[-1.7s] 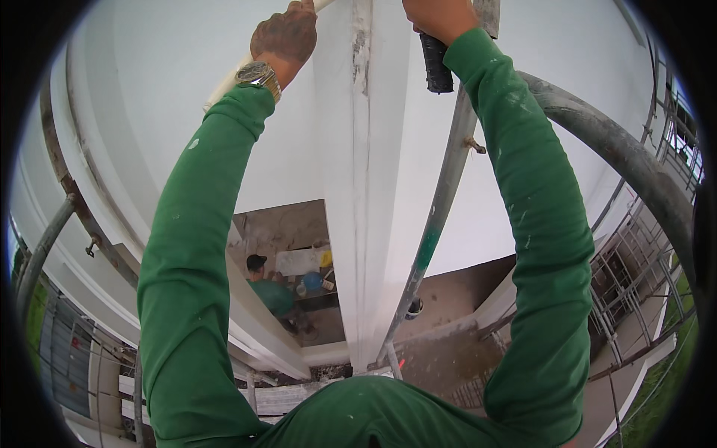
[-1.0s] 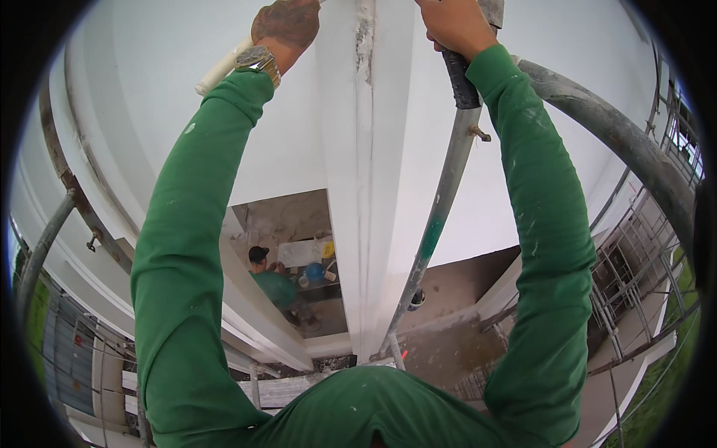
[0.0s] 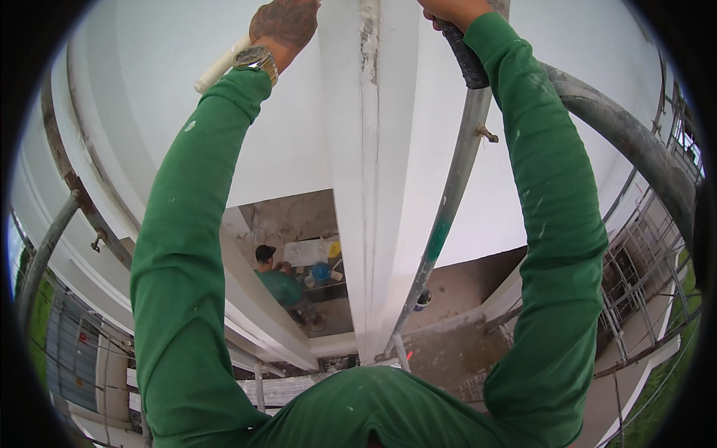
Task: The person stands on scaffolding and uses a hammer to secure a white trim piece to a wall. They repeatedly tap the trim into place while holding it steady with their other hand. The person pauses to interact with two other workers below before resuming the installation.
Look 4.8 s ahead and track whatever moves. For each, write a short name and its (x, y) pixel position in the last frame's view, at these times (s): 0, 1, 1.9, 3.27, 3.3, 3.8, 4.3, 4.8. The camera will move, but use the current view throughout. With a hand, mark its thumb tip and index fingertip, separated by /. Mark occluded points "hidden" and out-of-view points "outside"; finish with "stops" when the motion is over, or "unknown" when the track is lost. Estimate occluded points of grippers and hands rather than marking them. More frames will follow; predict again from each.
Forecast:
claw hammer with black taped handle: (464, 52) (454, 56) (466, 35) (447, 49) (447, 52) (448, 49) (455, 55) (443, 105)
white plastic pipe with a nail through its tip: (240, 50) (261, 42) (241, 47) outside outside outside (328, 5) (332, 37)
left hand: (311, 3)/outside (325, 0)/outside (313, 5)/(305, 3) (321, 1)/outside (322, 1)/outside outside (322, 9)/outside (330, 45)/(322, 30)
right hand: outside outside outside outside outside (418, 14)/(409, 2) outside (412, 37)/(422, 17)

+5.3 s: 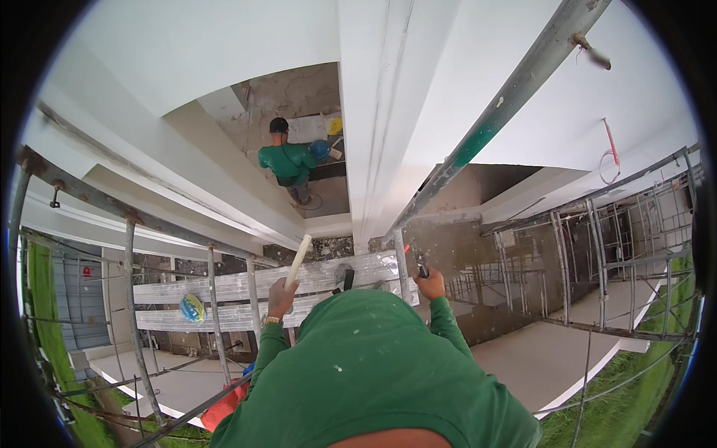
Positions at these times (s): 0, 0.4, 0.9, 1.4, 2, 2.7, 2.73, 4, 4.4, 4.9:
claw hammer with black taped handle: (423, 272) (440, 310) (425, 275) (419, 275) (412, 274) hidden hidden outside outside outside
white plastic pipe with a nail through its tip: (294, 272) (285, 305) (317, 256) (334, 176) (333, 156) (337, 245) (335, 247) outside outside outside
left hand: (297, 282)/(291, 284) (290, 311)/(279, 308) (320, 265)/(314, 254) (330, 179)/(334, 172) (332, 159)/(332, 147) (337, 253)/(333, 250) (334, 254)/(330, 252) outside outside outside
right hand: (416, 278)/(421, 273) (432, 320)/(436, 322) (419, 286)/(426, 287) (431, 320)/(437, 323) (406, 285)/(412, 284) (413, 316)/(417, 322) (413, 317)/(417, 323) unknown

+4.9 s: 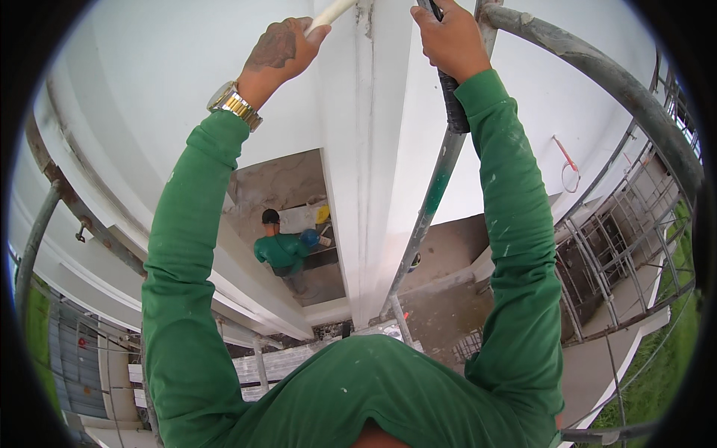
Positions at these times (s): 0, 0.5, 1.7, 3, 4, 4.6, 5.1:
claw hammer with black taped handle: (441, 47) (422, 24) (425, 33) (416, 55) (427, 58) (452, 33) (419, 50)
white plastic pipe with a nail through its tip: (315, 26) (314, 29) (309, 35) (320, 53) (312, 34) (314, 41) (311, 46)
left hand: (327, 27)/(306, 44) (326, 29)/(306, 39) (319, 37)/(304, 43) (325, 58)/(309, 63) (315, 42)/(303, 33) (317, 47)/(305, 33) (313, 52)/(303, 41)
right hand: (424, 3)/outside (412, 9)/outside (413, 9)/outside (405, 49)/(411, 13) (423, 46)/(429, 16) (437, 20)/outside (411, 34)/outside

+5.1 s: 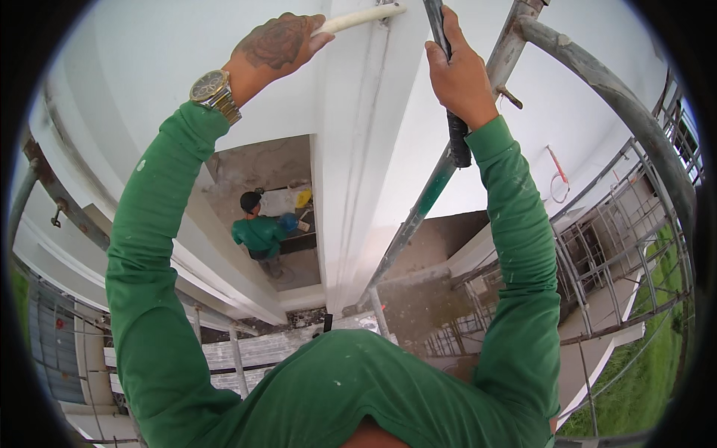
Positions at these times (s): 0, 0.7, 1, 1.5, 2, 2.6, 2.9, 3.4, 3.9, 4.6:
claw hammer with black taped handle: (444, 50) (453, 41) (464, 39) (395, 230) hidden hidden hidden hidden (404, 353) (412, 347)
white plastic pipe with a nail through its tip: (325, 28) (315, 38) (319, 40) (295, 178) (282, 319) (304, 301) (309, 335) (294, 362) (273, 354) (282, 370)
left hand: (327, 34)/(316, 21) (317, 44)/(307, 30) (324, 48)/(308, 36) (295, 192)/(288, 193) (282, 330)/(274, 341) (309, 311)/(299, 322) (315, 345)/(309, 359) (301, 367)/(300, 381) (279, 359)/(279, 370) (289, 376)/(287, 387)
right hand: (439, 32)/outside (431, 40)/(452, 13) (443, 24)/outside (386, 242)/(393, 243) (386, 374)/(389, 383) (403, 355)/(407, 361) (410, 353)/(416, 356) (396, 350)/(403, 352) (399, 363)/(404, 363) (409, 375)/(412, 375)

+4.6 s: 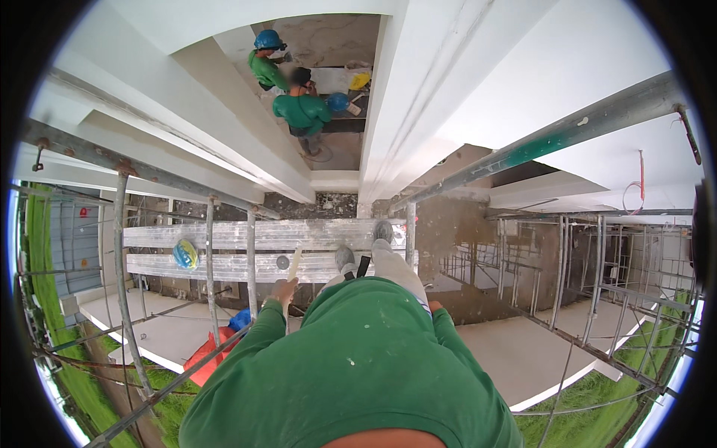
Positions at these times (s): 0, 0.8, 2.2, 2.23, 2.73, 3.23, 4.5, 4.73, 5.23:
claw hammer with black taped handle: (430, 278) (443, 275) (478, 179) (481, 173) hidden hidden hidden hidden hidden
white plastic pipe with a nail through its tip: (292, 271) (309, 276) outside outside outside outside hidden outside hidden
left hand: (298, 279)/(293, 290) (315, 282)/(311, 292) (403, 5)/outside outside outside outside outside outside unknown
right hand: (417, 304)/(420, 304) (435, 275)/(439, 286) (466, 212)/(465, 193) (471, 205)/(470, 186) unknown

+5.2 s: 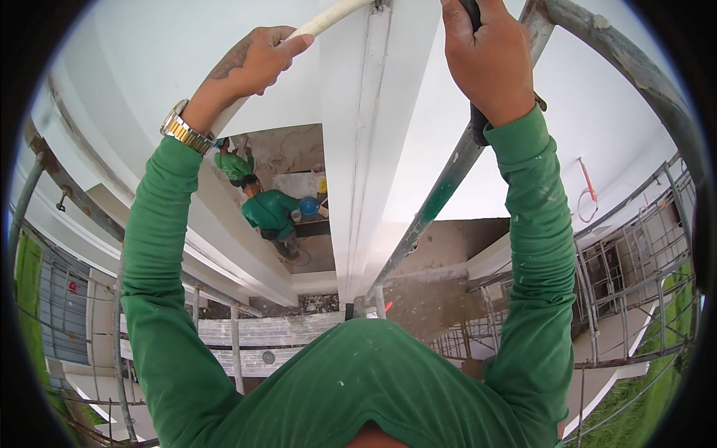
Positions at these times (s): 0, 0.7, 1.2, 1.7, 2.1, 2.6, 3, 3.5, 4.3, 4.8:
claw hammer with black taped handle: (474, 22) (469, 20) (464, 19) (504, 105) (527, 115) (529, 109) (525, 104) (533, 48) (462, 28) (477, 26)
white plastic pipe with a nail through its tip: (300, 35) (306, 34) (307, 31) (303, 34) (306, 39) (313, 31) (311, 31) (313, 60) (308, 39) (307, 33)
left hand: (313, 36)/(305, 46) (321, 36)/(312, 37) (321, 34)/(311, 35) (317, 36)/(310, 43) (324, 42)/(311, 50) (323, 34)/(313, 44) (323, 37)/(310, 42) (319, 61)/(315, 70) (316, 44)/(304, 47) (316, 39)/(301, 39)
right hand: (452, 2)/outside (453, 8)/outside (447, 5)/outside outside outside outside outside (511, 26)/outside (452, 17)/outside (470, 21)/outside

